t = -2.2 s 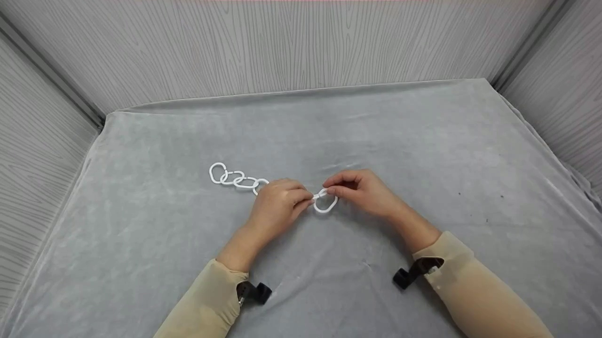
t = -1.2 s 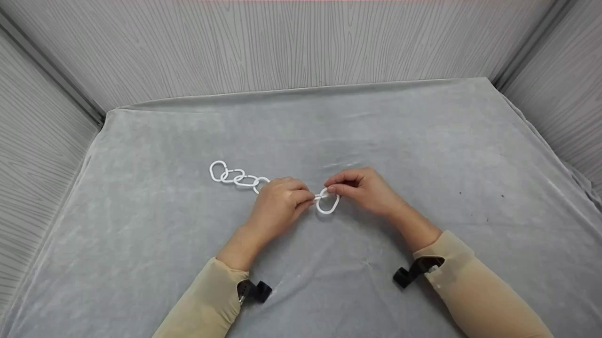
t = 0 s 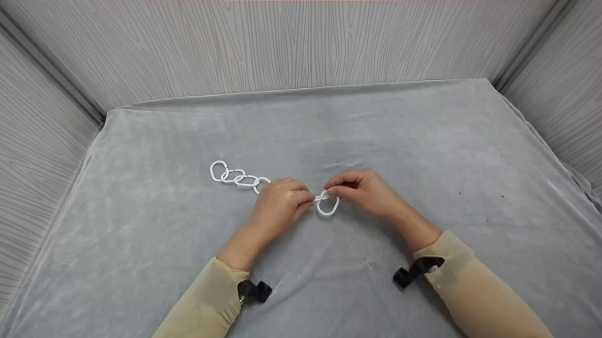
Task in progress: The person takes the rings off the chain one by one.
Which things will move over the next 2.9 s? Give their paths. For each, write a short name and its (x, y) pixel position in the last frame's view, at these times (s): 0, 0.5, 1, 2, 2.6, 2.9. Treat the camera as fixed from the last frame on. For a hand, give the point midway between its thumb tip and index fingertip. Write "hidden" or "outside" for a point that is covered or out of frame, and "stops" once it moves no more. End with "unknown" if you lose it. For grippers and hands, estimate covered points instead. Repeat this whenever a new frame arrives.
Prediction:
white plastic ring: (327, 203) (329, 203) (329, 204) (333, 194) (345, 173) (353, 164)
right hand: (324, 185) (323, 186) (323, 186) (329, 176) (342, 157) (349, 148)

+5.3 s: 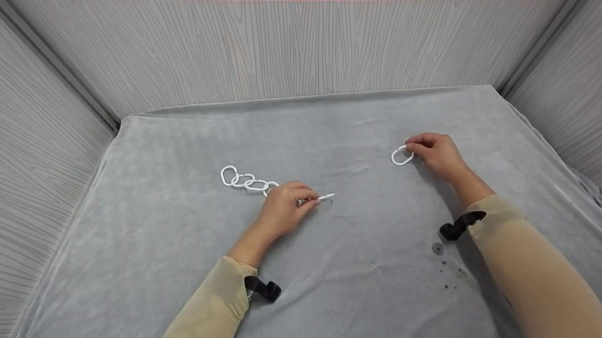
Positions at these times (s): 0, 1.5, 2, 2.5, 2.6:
right hand: (402, 141) (399, 132) (373, 143) (352, 159) (347, 164)

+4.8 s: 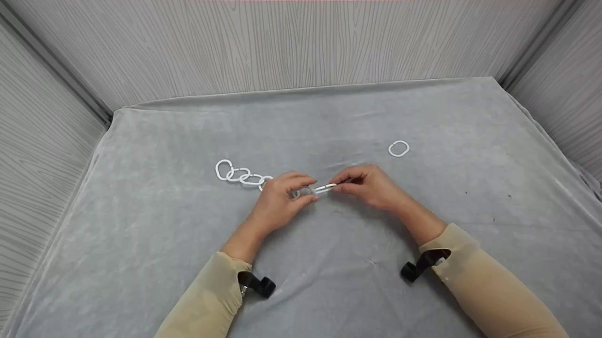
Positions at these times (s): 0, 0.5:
left hand: (313, 185) (302, 176)

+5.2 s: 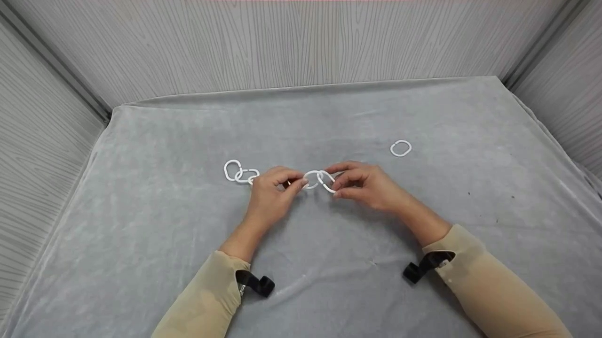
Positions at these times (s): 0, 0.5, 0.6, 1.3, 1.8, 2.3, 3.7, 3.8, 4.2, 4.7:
white plastic ring: (327, 182) (327, 181) (327, 181) (328, 180) (325, 181) (325, 181) (329, 179) (330, 177) (337, 169) (360, 151)
right hand: (330, 190) (329, 189) (328, 189) (328, 188) (326, 190) (326, 190) (329, 187) (331, 186) (338, 178) (359, 157)

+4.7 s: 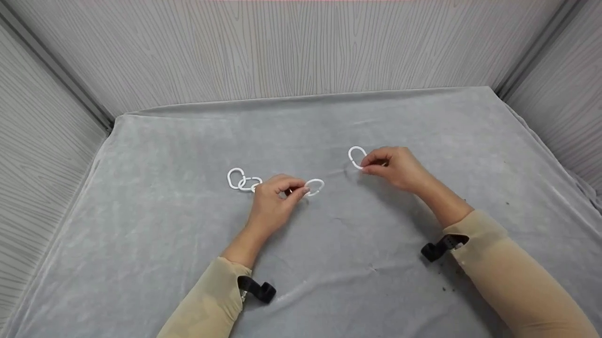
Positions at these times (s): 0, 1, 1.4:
white plastic ring: (358, 159) (369, 148) (368, 149)
right hand: (358, 165) (369, 153) (368, 152)

